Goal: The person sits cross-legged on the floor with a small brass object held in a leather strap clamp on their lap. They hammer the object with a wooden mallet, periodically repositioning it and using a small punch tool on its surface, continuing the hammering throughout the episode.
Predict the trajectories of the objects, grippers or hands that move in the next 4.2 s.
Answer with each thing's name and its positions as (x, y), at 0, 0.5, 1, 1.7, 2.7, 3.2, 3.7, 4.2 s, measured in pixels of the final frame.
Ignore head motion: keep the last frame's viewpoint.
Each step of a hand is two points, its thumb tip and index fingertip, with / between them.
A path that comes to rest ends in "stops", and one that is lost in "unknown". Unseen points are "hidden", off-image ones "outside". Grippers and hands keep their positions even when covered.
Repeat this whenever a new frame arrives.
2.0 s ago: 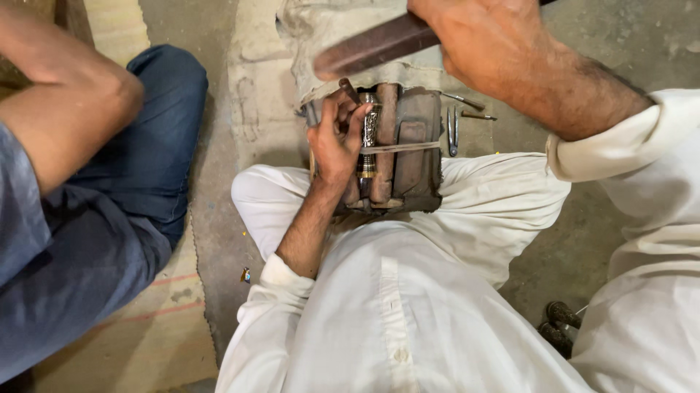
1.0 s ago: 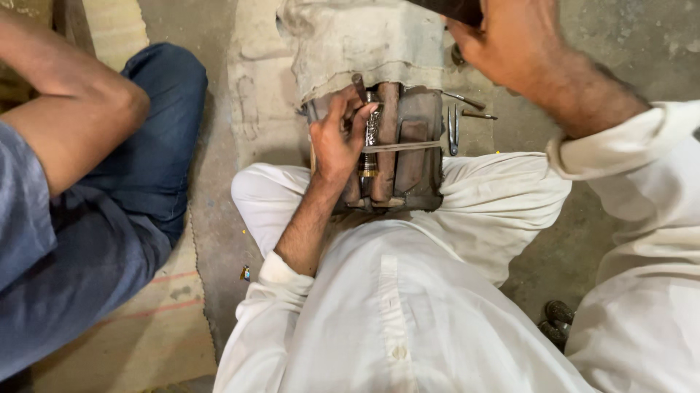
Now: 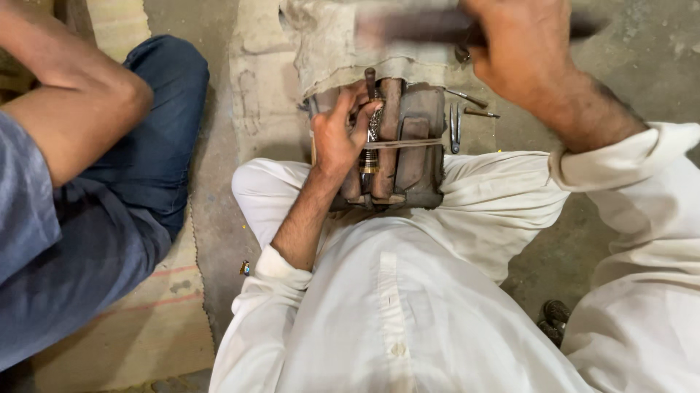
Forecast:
dark wooden mallet stick: (476, 27) (492, 35) (478, 36) (484, 31) (477, 36) (495, 38) (465, 95) (469, 151)
small metal punch: (371, 85) (376, 86) (377, 85) (363, 89) (368, 89) (372, 90) (326, 93) (371, 83)
left hand: (374, 104)/(364, 86) (375, 105)/(367, 82) (375, 106)/(369, 82) (371, 108)/(359, 91) (374, 108)/(362, 89) (373, 110)/(363, 86) (344, 109)/(330, 91) (377, 101)/(365, 79)
right hand: (475, 44)/(471, 20) (478, 50)/(477, 30) (479, 51)/(481, 26) (470, 54)/(463, 25) (474, 49)/(465, 20) (482, 52)/(477, 31) (451, 130)/(456, 111) (450, 160)/(449, 147)

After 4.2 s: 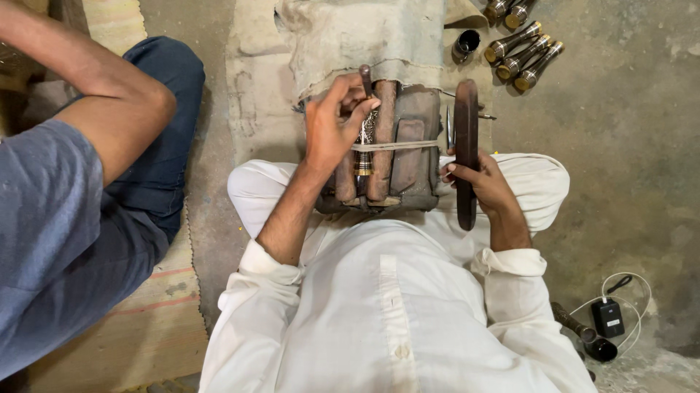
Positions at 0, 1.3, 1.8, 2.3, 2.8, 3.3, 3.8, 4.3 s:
dark wooden mallet stick: (466, 153) (468, 48) (489, 45) (476, 38) (481, 27) (498, 52) (492, 49) (481, 43)
right hand: (447, 162)/(446, 149) (459, 69)/(473, 47) (481, 52)/(479, 34) (475, 53)/(481, 32) (480, 53)/(486, 29) (491, 62)/(485, 47) (481, 60)/(479, 39) (476, 60)/(477, 38)

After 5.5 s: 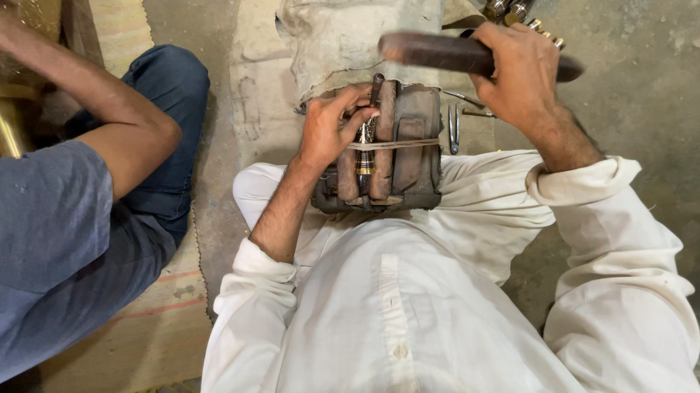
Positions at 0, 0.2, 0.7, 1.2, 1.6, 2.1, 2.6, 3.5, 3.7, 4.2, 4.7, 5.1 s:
dark wooden mallet stick: (479, 58) (488, 59) (489, 30) (478, 38) (488, 27) (482, 70) (482, 54) (478, 50) (488, 56) (485, 57) (471, 40) (484, 28)
left hand: (376, 112)/(370, 84) (377, 112)/(370, 83) (379, 111)/(372, 84) (379, 111)/(374, 84) (375, 108)/(370, 82) (374, 109)/(372, 81) (375, 107)/(370, 82) (372, 106)/(373, 81) (374, 107)/(374, 81) (372, 104)/(369, 78) (371, 99)/(370, 75) (364, 98)/(371, 76)
right hand: (474, 68)/(480, 50) (481, 68)/(481, 48) (473, 59)/(481, 36) (475, 61)/(486, 42) (487, 58)/(492, 36) (474, 82)/(478, 58) (486, 70)/(482, 47) (481, 69)/(487, 46) (488, 65)/(492, 40) (481, 65)/(484, 43) (474, 62)/(476, 42) (475, 57)/(483, 33)

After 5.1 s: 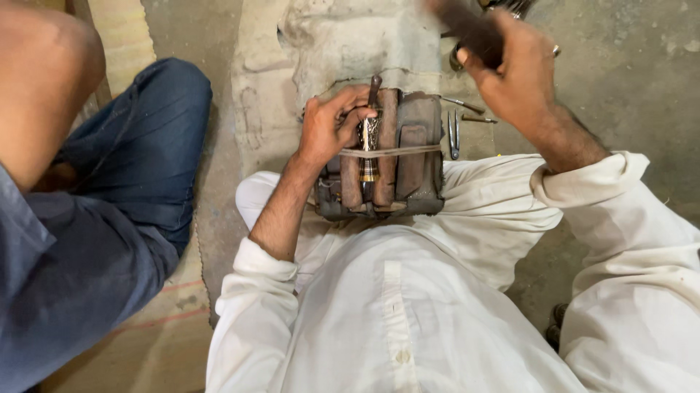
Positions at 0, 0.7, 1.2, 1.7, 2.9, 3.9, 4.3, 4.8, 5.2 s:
dark wooden mallet stick: (481, 36) (486, 30) (477, 66) (477, 47) (501, 50) (432, 152) (435, 155) (444, 120) (421, 69)
small metal punch: (374, 93) (370, 90) (376, 89) (375, 87) (376, 88) (332, 153) (318, 132) (348, 124) (350, 122)
left hand: (364, 106)/(370, 83) (368, 103)/(369, 81) (377, 109)/(370, 87) (373, 108)/(367, 87) (376, 107)/(371, 82) (335, 176)/(329, 159) (333, 148)/(324, 131) (363, 135)/(347, 121) (364, 135)/(348, 119)
right hand: (472, 64)/(480, 41) (490, 62)/(487, 36) (471, 76)/(476, 56) (484, 64)/(481, 44) (483, 57)/(485, 28) (415, 171)/(421, 164) (418, 174)/(421, 158) (435, 142)/(438, 117) (422, 86)/(408, 57)

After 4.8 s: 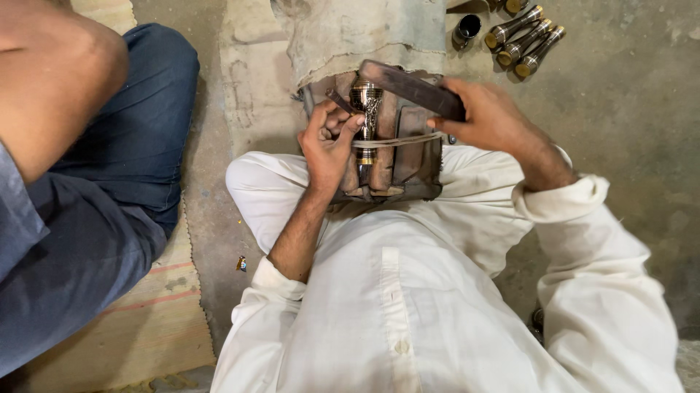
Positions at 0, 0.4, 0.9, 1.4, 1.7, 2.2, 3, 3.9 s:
dark wooden mallet stick: (443, 103) (422, 47) (446, 33) (418, 32) (445, 33) (462, 48) (471, 67) (473, 44)
small metal punch: (343, 104) (346, 102) (348, 101) (349, 100) (354, 102) (341, 97) (373, 97) (374, 93)
left hand: (360, 117)/(343, 100) (361, 116)/(344, 99) (363, 116)/(347, 98) (363, 116)/(345, 95) (364, 117)/(348, 97) (356, 109)/(340, 92) (373, 114)/(364, 93) (374, 113)/(366, 88)
right hand: (433, 126)/(437, 99) (422, 66)/(410, 33) (433, 46)/(415, 28) (425, 54)/(405, 24) (431, 47)/(413, 23) (452, 61)/(442, 39) (467, 80)/(466, 54) (467, 70)/(473, 41)

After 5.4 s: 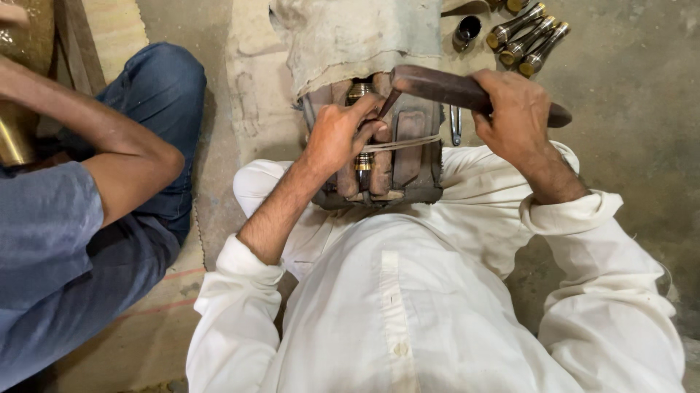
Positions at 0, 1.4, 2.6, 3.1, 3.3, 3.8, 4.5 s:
dark wooden mallet stick: (481, 96) (490, 103) (436, 123) (441, 105) (470, 55) (494, 60) (480, 71)
small metal punch: (388, 104) (382, 99) (350, 94) (370, 106) (371, 102) (372, 103) (365, 97)
left hand: (383, 124)/(380, 100) (377, 119)/(374, 98) (360, 117)/(352, 93) (373, 123)/(366, 97) (373, 122)/(366, 97) (372, 122)/(368, 97) (370, 115)/(362, 94)
right hand: (477, 101)/(476, 81) (484, 113)/(478, 92) (416, 142)/(421, 131) (437, 130)/(443, 110) (460, 80)/(468, 58) (477, 74)/(471, 47) (474, 88)/(470, 60)

